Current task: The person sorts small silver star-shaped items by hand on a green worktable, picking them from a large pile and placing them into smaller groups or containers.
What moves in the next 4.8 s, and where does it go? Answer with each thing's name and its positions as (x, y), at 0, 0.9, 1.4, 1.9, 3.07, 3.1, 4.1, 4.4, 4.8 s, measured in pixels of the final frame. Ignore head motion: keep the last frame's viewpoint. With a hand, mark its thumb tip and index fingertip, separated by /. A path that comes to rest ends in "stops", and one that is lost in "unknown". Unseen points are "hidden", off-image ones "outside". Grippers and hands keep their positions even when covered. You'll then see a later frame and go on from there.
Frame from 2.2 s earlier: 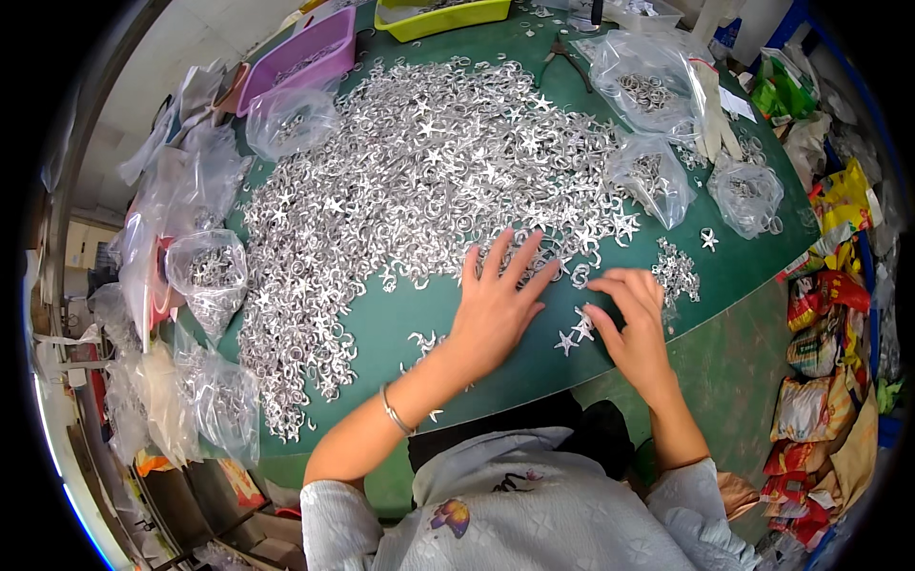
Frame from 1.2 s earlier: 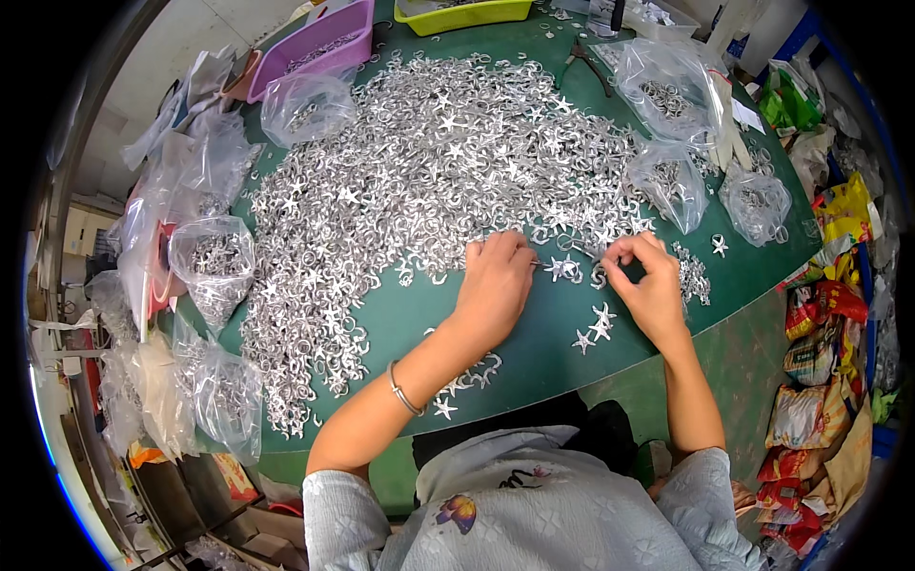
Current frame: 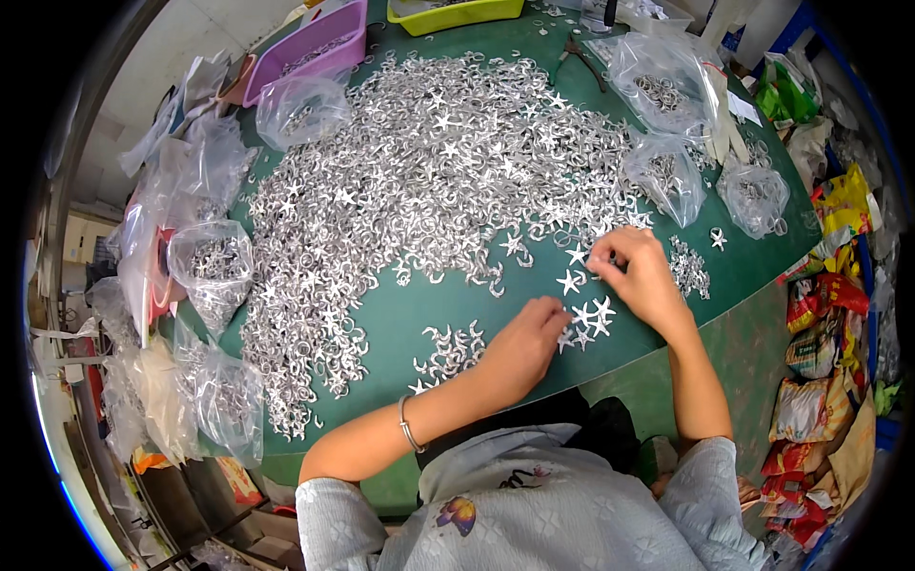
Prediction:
small silver star: (569, 281) (569, 281) (569, 281) (563, 322) hidden hidden hidden hidden hidden
small silver star: (578, 254) (579, 257) (579, 257) (546, 298) (552, 308) stops
small silver star: (565, 340) (570, 358) stops
left hand: (556, 335)/(569, 317) (536, 287)/(560, 257) (534, 288)/(570, 253) (523, 322)/(555, 294) (471, 280)/(476, 258) (466, 277)/(469, 255) (487, 255)/(478, 249) (482, 249)/(475, 250) (536, 319)/(535, 306)
right hand: (593, 266)/(600, 257) (578, 289)/(574, 264) (613, 266)/(605, 247) (610, 277)/(608, 258) (530, 244)/(531, 235) (533, 242)/(534, 234) (532, 239)/(528, 222) (567, 257)/(561, 235) (529, 206)/(529, 196)

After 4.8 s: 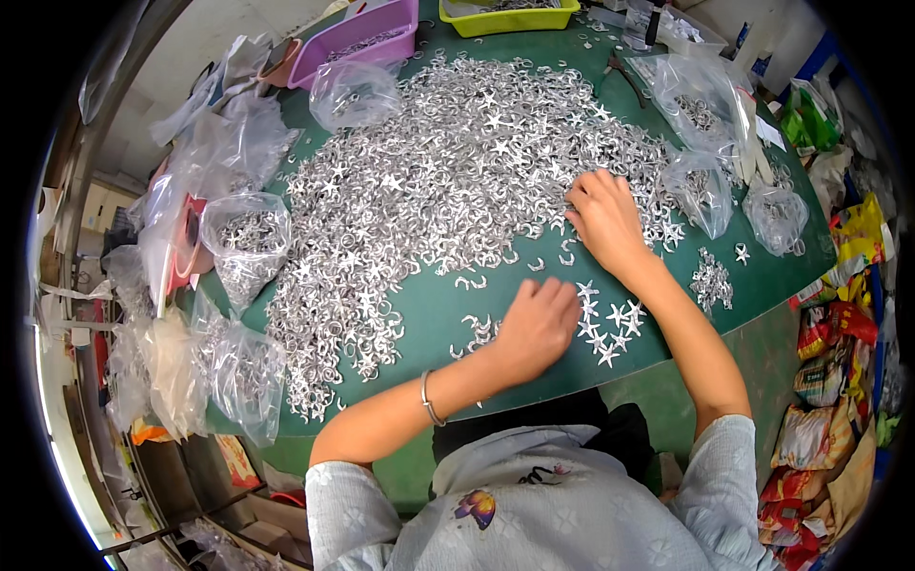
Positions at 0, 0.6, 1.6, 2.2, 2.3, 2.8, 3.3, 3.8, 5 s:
left hand: (570, 318)/(570, 305) (537, 204)/(535, 184) (554, 312)/(572, 290) (527, 284)/(535, 264) (527, 283)/(532, 262) (519, 212)/(505, 179) (493, 227)/(499, 199) (477, 264)/(496, 238) unknown
right hand: (570, 210)/(571, 200) (607, 268)/(612, 263) (555, 188)/(553, 184) (555, 203)/(550, 188) (554, 205)/(550, 189) (597, 290)/(593, 277) (554, 199)/(550, 189) (560, 209)/(548, 189) (576, 191)/(568, 174)

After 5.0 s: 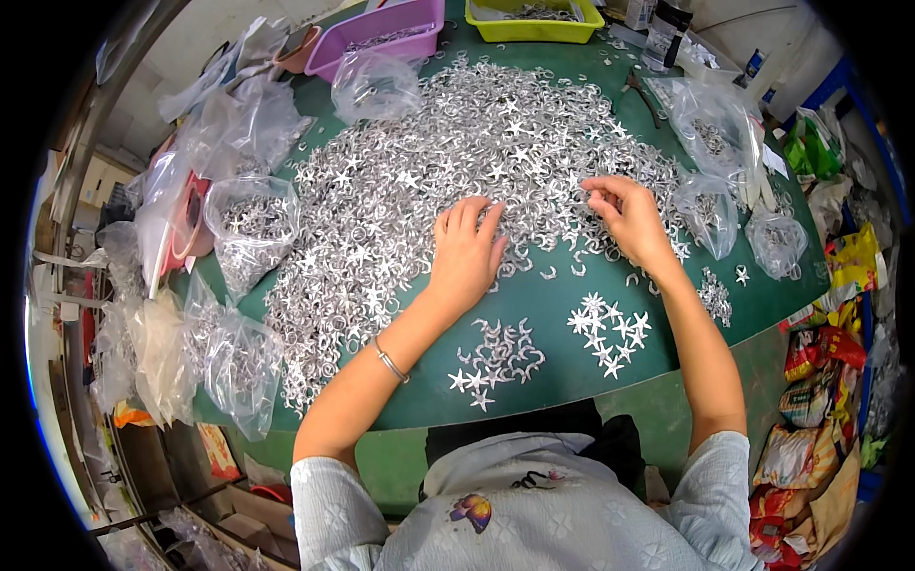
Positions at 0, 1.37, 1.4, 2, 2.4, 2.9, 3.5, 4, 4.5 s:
right hand: (589, 204)/(582, 186) (520, 259)/(519, 240) (523, 259)/(525, 243) (605, 309)/(614, 292) (515, 253)/(490, 221) (464, 198)/(454, 190) (499, 191)/(505, 191) (550, 218)/(553, 220) (580, 252)/(578, 238)

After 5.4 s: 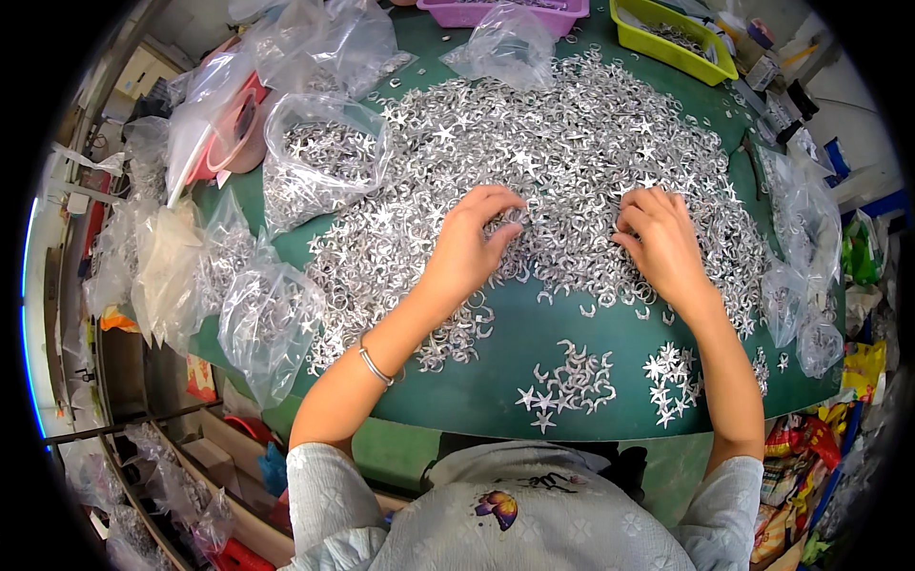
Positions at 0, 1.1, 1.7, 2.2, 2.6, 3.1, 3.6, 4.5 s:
left hand: (515, 225)/(522, 200) (490, 256)/(494, 243) (525, 265)/(529, 251) (485, 242)/(486, 226) (496, 267)/(497, 256) (524, 301)/(523, 281) (538, 328)/(538, 310) (529, 339)/(533, 305)
right hand: (621, 237)/(627, 227) (569, 266)/(578, 240) (558, 265)/(558, 252) (551, 271)/(550, 263) (552, 286)/(556, 281) (561, 293)/(561, 285) (557, 334)/(555, 326) (553, 333)/(547, 323)

